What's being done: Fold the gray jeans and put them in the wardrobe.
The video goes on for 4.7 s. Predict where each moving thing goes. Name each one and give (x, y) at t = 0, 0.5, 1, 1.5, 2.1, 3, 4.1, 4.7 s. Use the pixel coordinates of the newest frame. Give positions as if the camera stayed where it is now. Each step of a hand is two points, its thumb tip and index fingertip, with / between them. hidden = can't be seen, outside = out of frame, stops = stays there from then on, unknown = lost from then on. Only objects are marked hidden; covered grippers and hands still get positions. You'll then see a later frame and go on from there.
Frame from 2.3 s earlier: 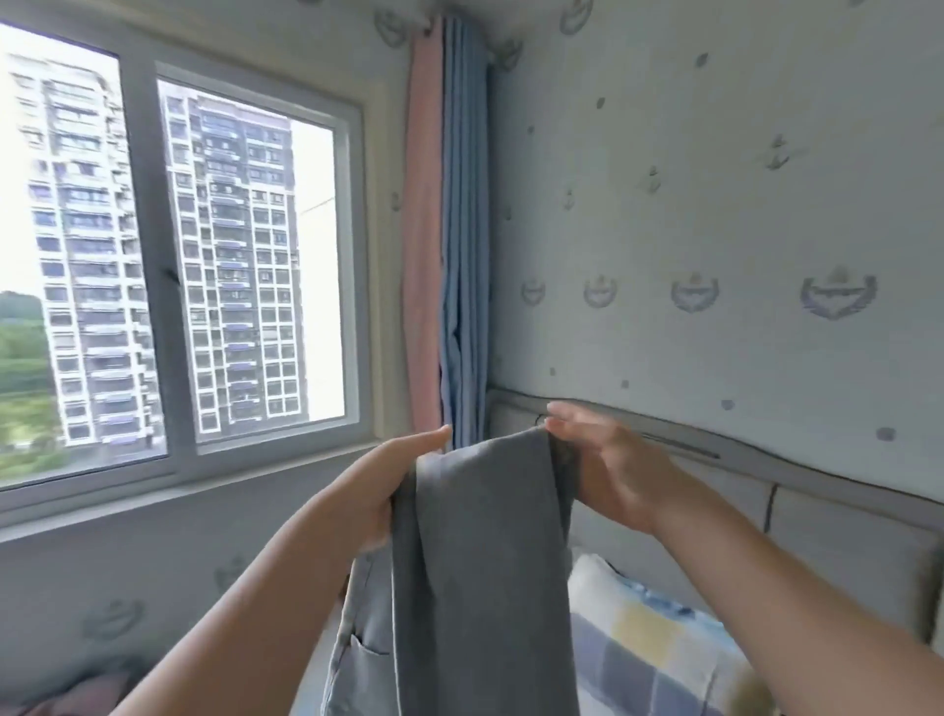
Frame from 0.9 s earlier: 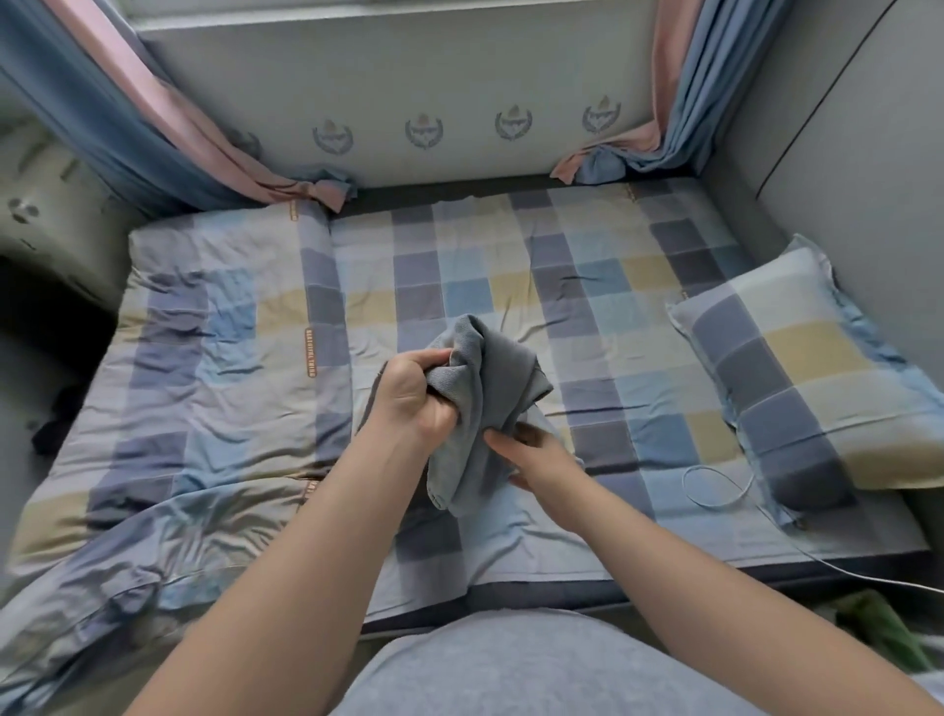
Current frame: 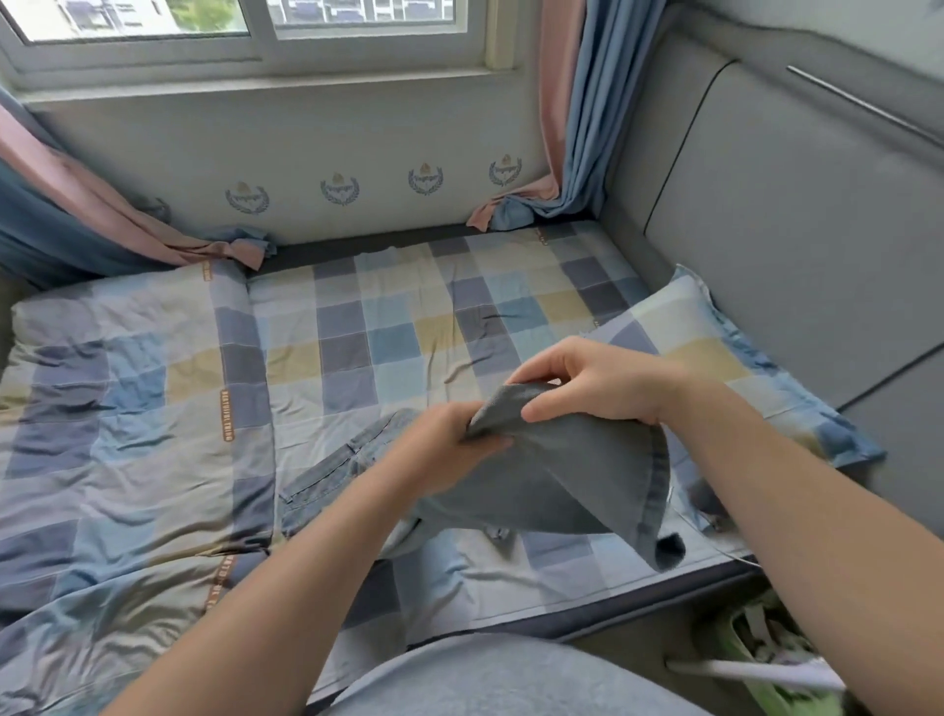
gray jeans: (516, 472) (446, 431) (404, 414) (427, 419) (486, 449) (438, 425) (459, 422) (439, 479)
left hand: (505, 439)/(507, 426) (421, 357)/(432, 390) (358, 286)/(397, 299) (343, 228)/(401, 249) (487, 424)/(486, 384) (375, 267)/(401, 281) (498, 447)/(473, 443) (411, 338)/(422, 348)
right hand: (521, 410)/(496, 406) (555, 361)/(557, 367) (490, 328)/(470, 333) (446, 389)/(440, 405) (484, 249)/(468, 284) (456, 464)/(471, 480) (496, 337)/(483, 330) (437, 455)/(463, 405)

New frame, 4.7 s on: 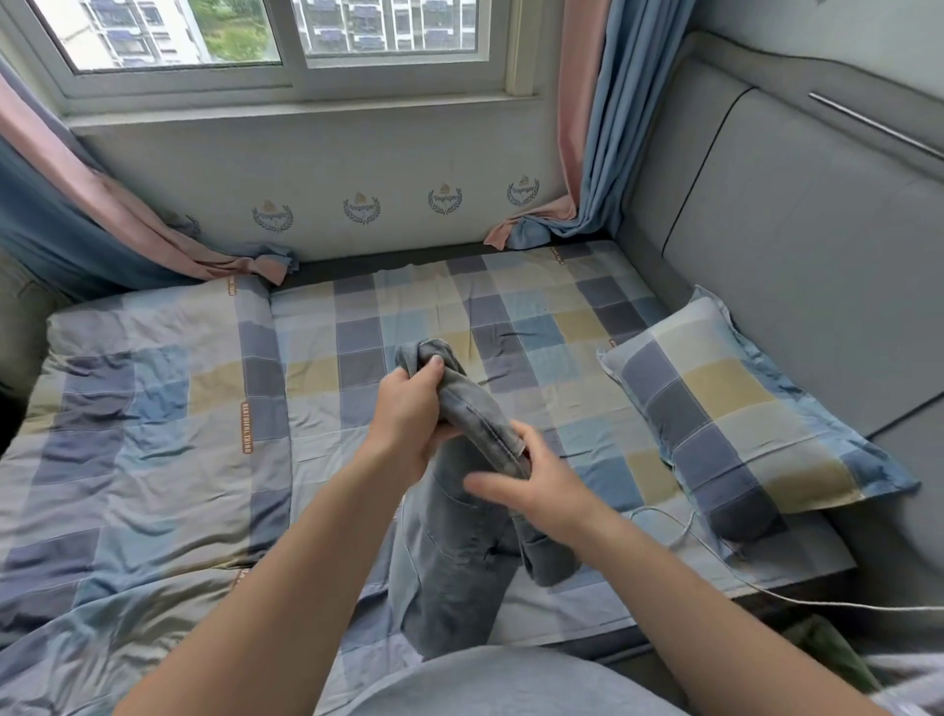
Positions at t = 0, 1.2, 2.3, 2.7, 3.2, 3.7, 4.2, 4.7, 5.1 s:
gray jeans: (465, 502) (514, 466) (523, 544) (500, 548) (473, 559) (474, 541) (462, 509) (452, 310) (401, 41)
left hand: (439, 360)/(449, 369) (411, 431)/(428, 446) (498, 476)/(478, 457) (353, 490)/(368, 475) (267, 541)/(269, 518) (278, 510)/(284, 491) (289, 449)/(287, 452) (165, 86)/(163, 105) outside
right hand: (465, 478)/(489, 427) (597, 373)/(582, 382) (491, 394)/(491, 401) (572, 453)/(549, 454) (631, 452)/(621, 434) (597, 438)/(592, 430) (594, 382)/(603, 382) (630, 0)/(667, 25) outside

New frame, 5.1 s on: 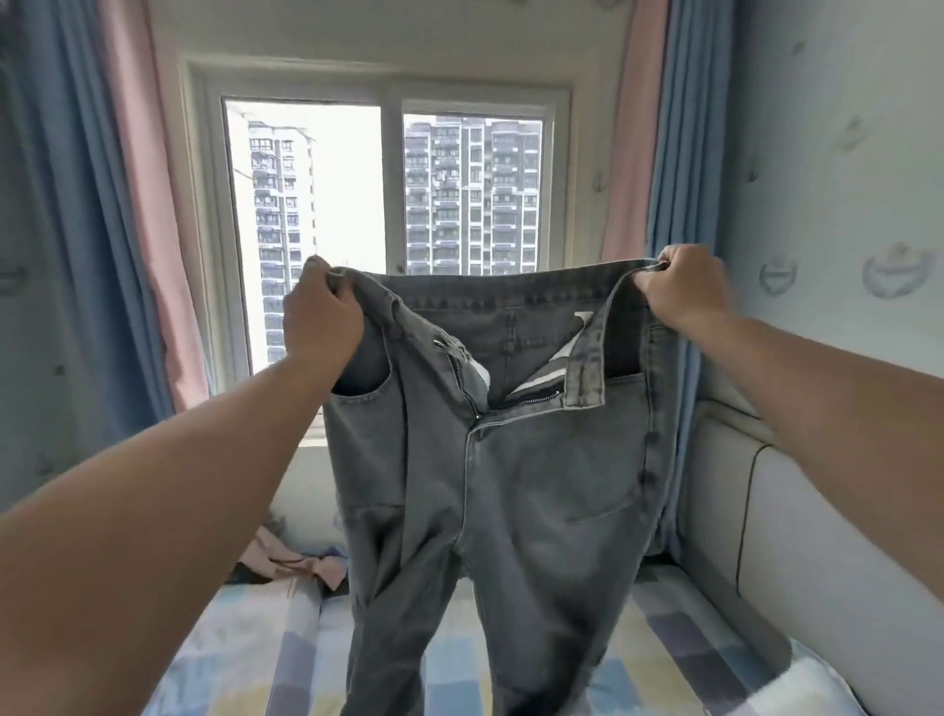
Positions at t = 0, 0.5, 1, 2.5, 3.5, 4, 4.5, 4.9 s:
gray jeans: (494, 480) (467, 421) (462, 419) (201, 380) hidden outside outside outside
left hand: (337, 276)/(335, 285) (299, 228)/(293, 228) (405, 221)/(420, 214) (77, 109)/(61, 121) unknown
right hand: (643, 274)/(653, 288) (624, 229)/(643, 236) (477, 212)/(490, 218) (275, 153)/(280, 168) unknown

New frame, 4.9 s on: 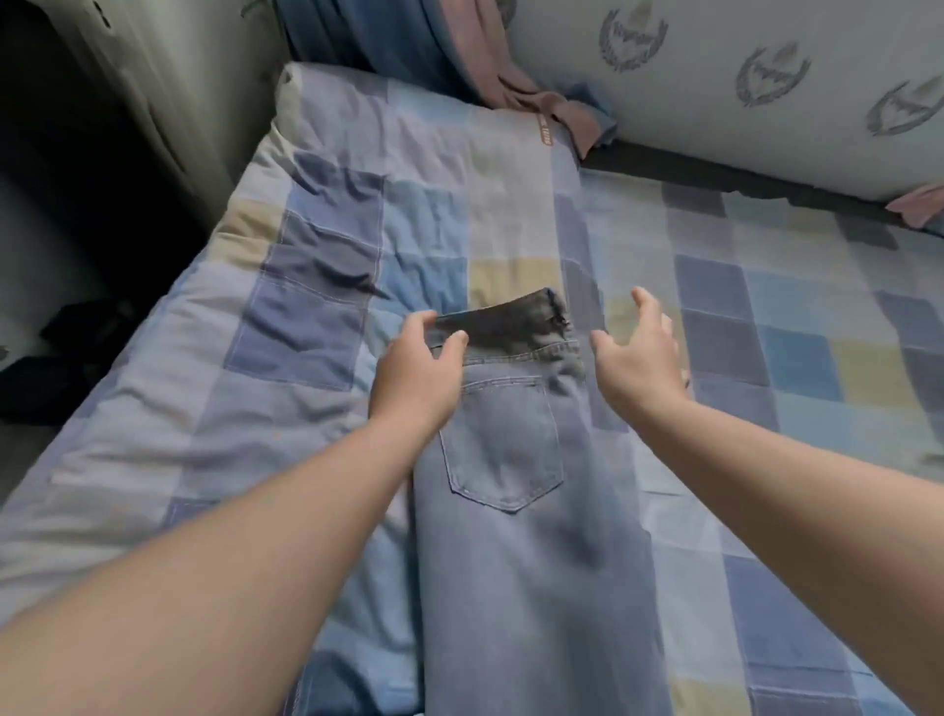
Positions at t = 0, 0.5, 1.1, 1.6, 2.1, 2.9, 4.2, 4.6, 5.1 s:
gray jeans: (528, 531) (542, 631) (542, 631) (542, 631) outside outside hidden hidden hidden
left hand: (458, 330)/(433, 314) (495, 583)/(468, 511) outside outside outside unknown
right hand: (599, 327)/(634, 288) (541, 566)/(560, 503) outside outside outside unknown

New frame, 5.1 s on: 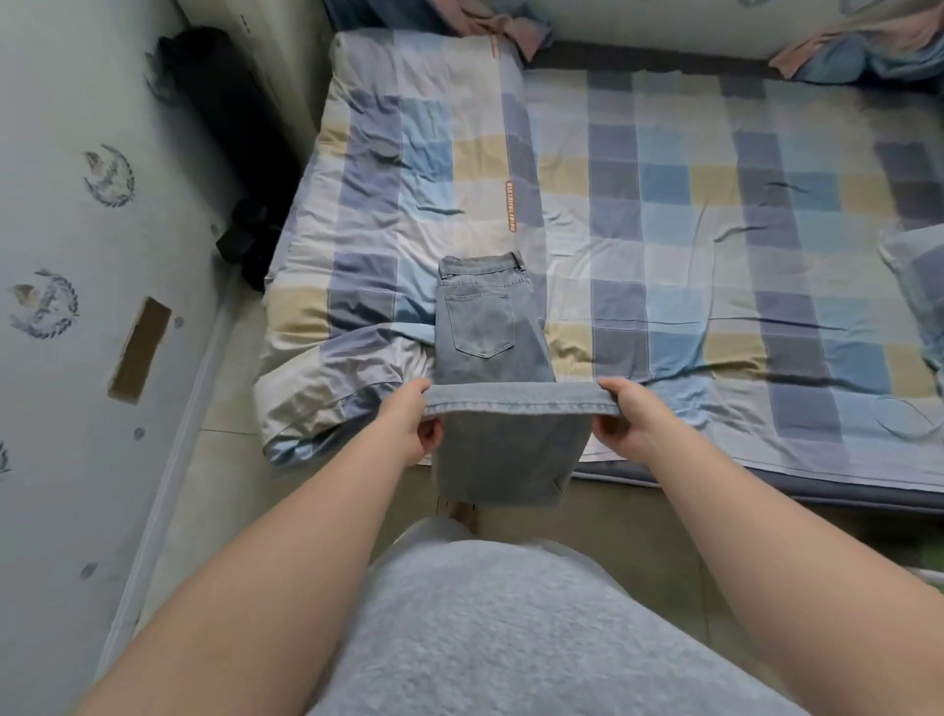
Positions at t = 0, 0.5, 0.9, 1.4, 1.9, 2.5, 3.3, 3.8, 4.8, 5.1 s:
gray jeans: (499, 391) (489, 350) (484, 326) (484, 326) (486, 362) (492, 346) (498, 279) (495, 286) (489, 297) (492, 309)
left hand: (435, 384)/(441, 395) (433, 270)/(437, 269) (431, 259)/(452, 273) (458, 377)/(470, 389) (453, 473)/(430, 469) (458, 448)/(455, 451) (439, 271)/(429, 270) (460, 238)/(443, 231) (463, 292)/(438, 287) (467, 306)/(458, 312)
right hand: (593, 384)/(592, 388) (546, 262)/(546, 264) (534, 249)/(522, 269) (541, 355)/(524, 371) (533, 462)/(544, 480) (555, 450)/(551, 451) (553, 259)/(552, 261) (511, 251)/(519, 245) (517, 301)/(527, 298) (521, 309)/(527, 316)

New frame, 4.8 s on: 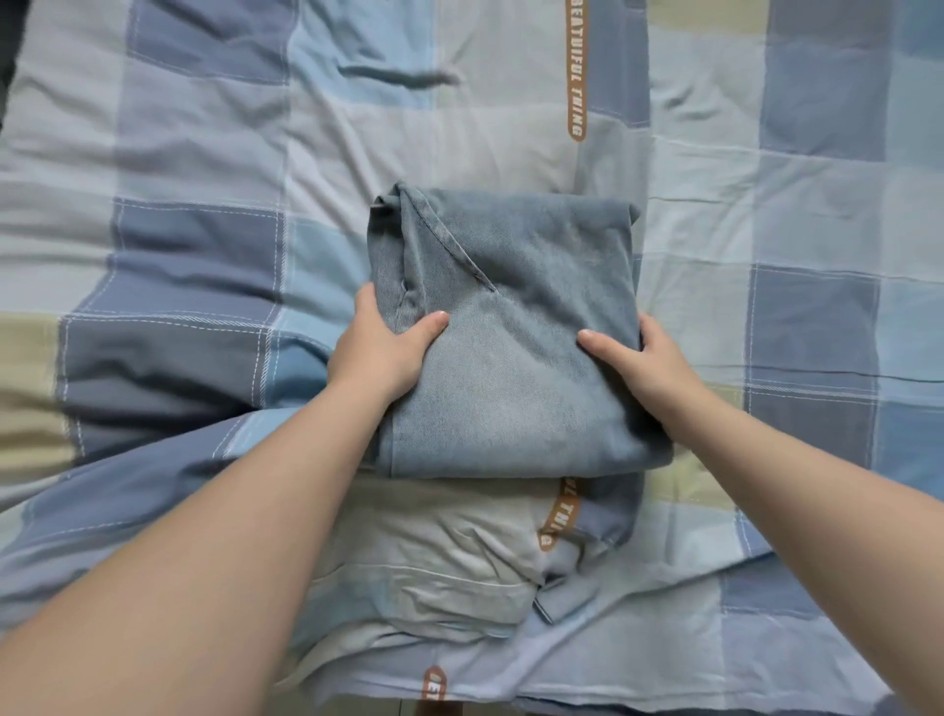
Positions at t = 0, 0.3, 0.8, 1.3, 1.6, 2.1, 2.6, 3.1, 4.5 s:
gray jeans: (509, 337) (514, 413) outside hidden hidden hidden hidden hidden hidden
left hand: (444, 311)/(388, 288) (445, 378)/(426, 378) outside/(385, 715) unknown
right hand: (579, 336)/(602, 316) (594, 386)/(604, 382) outside unknown

